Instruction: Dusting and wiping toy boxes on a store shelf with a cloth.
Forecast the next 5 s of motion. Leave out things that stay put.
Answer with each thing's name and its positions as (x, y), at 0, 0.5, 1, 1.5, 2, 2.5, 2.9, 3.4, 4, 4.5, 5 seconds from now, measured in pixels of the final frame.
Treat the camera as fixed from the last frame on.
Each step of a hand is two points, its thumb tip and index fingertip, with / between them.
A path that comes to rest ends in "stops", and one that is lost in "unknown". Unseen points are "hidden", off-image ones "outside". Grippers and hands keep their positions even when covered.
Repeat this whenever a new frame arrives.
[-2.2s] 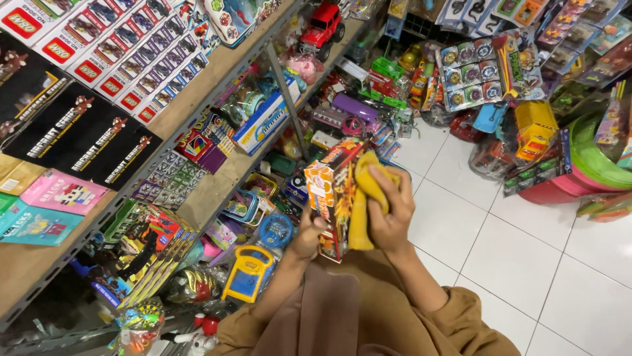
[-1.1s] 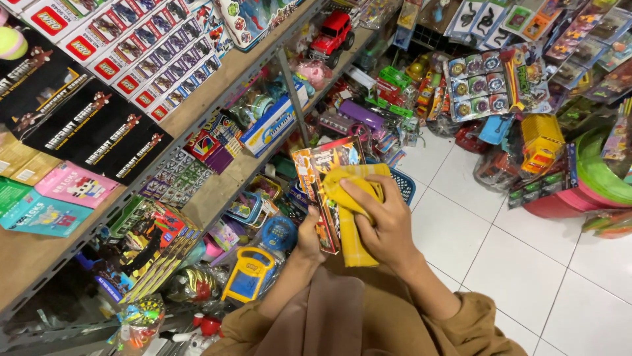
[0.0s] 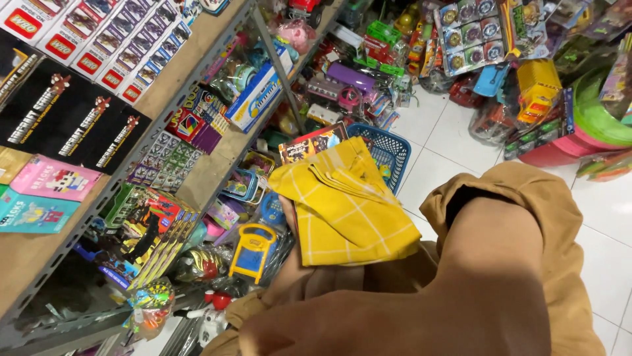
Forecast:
orange and black toy box: (316, 158) (315, 155) (308, 176) (312, 193) (308, 190) (297, 200) (240, 207) (218, 233) (202, 230) (209, 223) (215, 245)
yellow checked cloth: (341, 203) (340, 202) (335, 216) (328, 170) (326, 159) (306, 159) (253, 185) (202, 209) (204, 204) (215, 222) (208, 198)
left hand: (277, 195)/(306, 166) (302, 190)/(328, 180) (292, 191)/(314, 172) (288, 196)/(319, 170) (285, 199)/(319, 172) (281, 214)/(293, 187) (228, 232)/(250, 199) (216, 260)/(210, 232) (206, 254)/(181, 219) (205, 245)/(193, 211) (225, 281)/(206, 224)

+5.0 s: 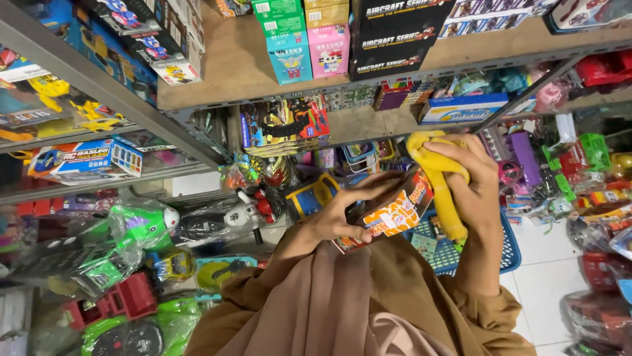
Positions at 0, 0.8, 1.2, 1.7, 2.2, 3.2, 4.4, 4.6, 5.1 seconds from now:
orange and black toy box: (387, 208) (362, 167) (353, 167) (387, 177) (391, 200) (378, 207) (408, 180) (427, 205) (449, 194)
yellow checked cloth: (440, 180) (404, 155) (383, 183) (440, 185) (423, 205) (424, 202) (427, 214) (461, 204) (475, 231)
left hand: (371, 241)/(392, 184) (346, 188)/(360, 160) (335, 190)/(357, 161) (364, 167)/(364, 146) (383, 212)/(389, 157) (358, 227)/(388, 193) (408, 193)/(424, 163) (421, 219)/(446, 182) (456, 210)/(448, 169)
right hand: (446, 179)/(426, 149) (401, 163)/(408, 138) (374, 185)/(384, 160) (441, 171)/(462, 149) (420, 193)/(437, 169) (421, 193)/(436, 169) (433, 203)/(444, 180) (458, 194)/(475, 168) (473, 220)/(482, 198)

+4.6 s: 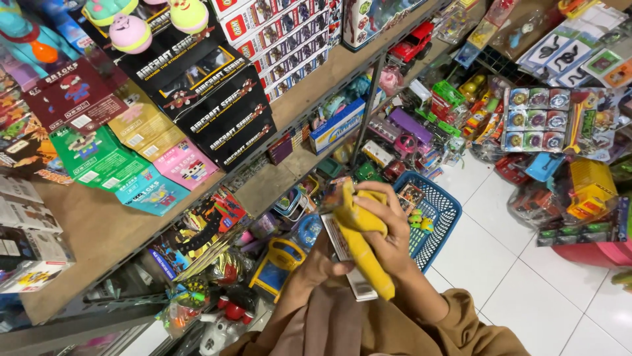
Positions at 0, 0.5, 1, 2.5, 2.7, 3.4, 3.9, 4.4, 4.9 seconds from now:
orange and black toy box: (346, 242) (357, 218) (342, 220) (327, 234) (314, 222) (345, 198) (372, 189) (369, 183) (392, 196)
yellow checked cloth: (363, 235) (394, 235) (396, 249) (356, 225) (348, 233) (382, 209) (400, 178) (409, 168) (440, 169)
left hand: (347, 261)/(349, 210) (369, 231)/(345, 197) (338, 224)/(351, 209) (344, 271)/(308, 199) (324, 248)/(297, 194) (350, 215)/(333, 159) (380, 214)/(352, 157) (362, 190)/(366, 169) (385, 207)/(385, 171)
right hand: (357, 226)/(353, 202) (387, 226)/(381, 207) (386, 256)/(400, 244) (345, 203)/(340, 191) (333, 210)/(328, 200) (366, 188)/(365, 173) (383, 167)/(383, 153) (403, 157)/(408, 137) (433, 155)/(443, 136)

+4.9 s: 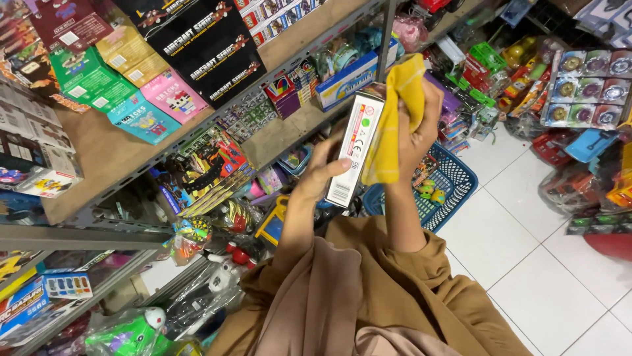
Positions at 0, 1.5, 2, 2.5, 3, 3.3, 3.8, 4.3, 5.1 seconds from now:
orange and black toy box: (355, 146) (342, 143) (317, 128) (325, 124) (332, 133) (358, 157) (307, 157) (284, 115) (338, 177)
yellow checked cloth: (398, 117) (365, 135) (360, 129) (369, 133) (359, 144) (387, 125) (349, 123) (320, 176) (390, 145)
left hand: (344, 155)/(355, 121) (336, 152)/(342, 119) (288, 140)/(304, 129) (303, 136)/(287, 118) (347, 170)/(304, 111) (353, 182)/(334, 125) (291, 175)/(308, 143) (267, 137)/(289, 121) (320, 203)/(327, 143)
right hand: (392, 101)/(402, 81) (370, 125)/(380, 98) (360, 115)/(371, 88) (364, 121)/(375, 97) (363, 128)/(373, 104) (378, 110)/(385, 90) (350, 118)/(357, 90) (309, 168)/(319, 153) (391, 125)/(393, 102)

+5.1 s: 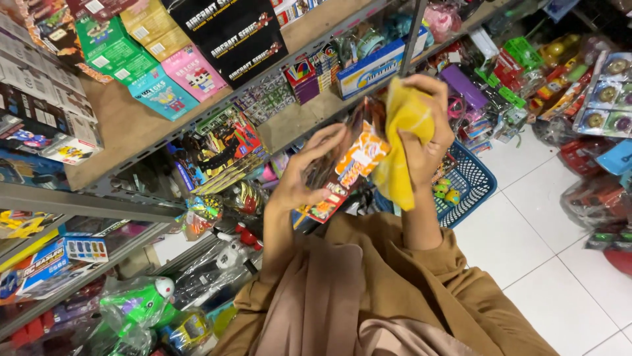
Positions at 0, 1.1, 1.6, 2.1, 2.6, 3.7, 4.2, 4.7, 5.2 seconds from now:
orange and black toy box: (346, 166) (335, 109) (363, 128) (352, 141) (311, 112) (341, 169) (327, 159) (322, 141) (347, 131)
yellow checked cloth: (403, 138) (380, 145) (418, 128) (405, 117) (357, 141) (396, 138) (367, 140) (366, 140) (392, 128)
left hand: (324, 191)/(339, 131) (354, 138)/(306, 96) (374, 160)/(329, 108) (328, 153)/(346, 147) (271, 124)/(309, 110) (316, 158)/(330, 160) (283, 144)/(308, 136) (355, 172)/(275, 114) (373, 180)/(311, 108)
right hand: (406, 118)/(411, 94) (379, 122)/(376, 99) (420, 104)/(435, 82) (398, 105)/(419, 92) (341, 137)/(349, 116) (383, 120)/(383, 89) (353, 123)/(344, 108) (348, 117)/(337, 110) (380, 113)/(384, 86)

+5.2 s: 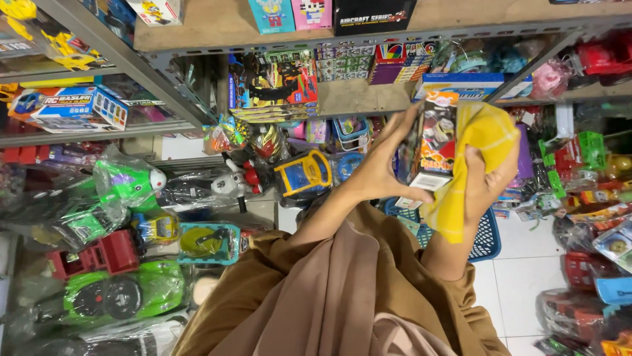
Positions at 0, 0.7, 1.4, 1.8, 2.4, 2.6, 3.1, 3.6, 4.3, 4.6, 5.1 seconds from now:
orange and black toy box: (431, 141) (448, 190) (400, 147) (369, 142) (373, 147) (371, 154) (366, 107) (350, 99) (309, 97) (324, 79) (301, 80)
yellow checked cloth: (472, 163) (501, 160) (449, 138) (411, 138) (401, 172) (348, 208) (384, 133) (363, 115) (348, 139) (324, 140) (342, 132)
left hand: (431, 202)/(414, 100) (429, 235)/(452, 138) (390, 172)/(398, 118) (351, 134)/(367, 117) (342, 118)/(364, 93) (357, 142)/(362, 123) (345, 118)/(336, 94) (337, 116)/(327, 83) (278, 83)/(290, 73) (291, 85)/(298, 77) (295, 93)/(316, 78)
right hand: (470, 142)/(491, 119) (487, 147)/(495, 127) (447, 118)/(464, 95) (409, 123)/(419, 100) (393, 149)/(388, 132) (385, 150)/(373, 141) (401, 131)/(424, 122) (360, 116)/(380, 95) (349, 134)/(364, 113) (332, 137)/(344, 115) (347, 130)/(375, 116)

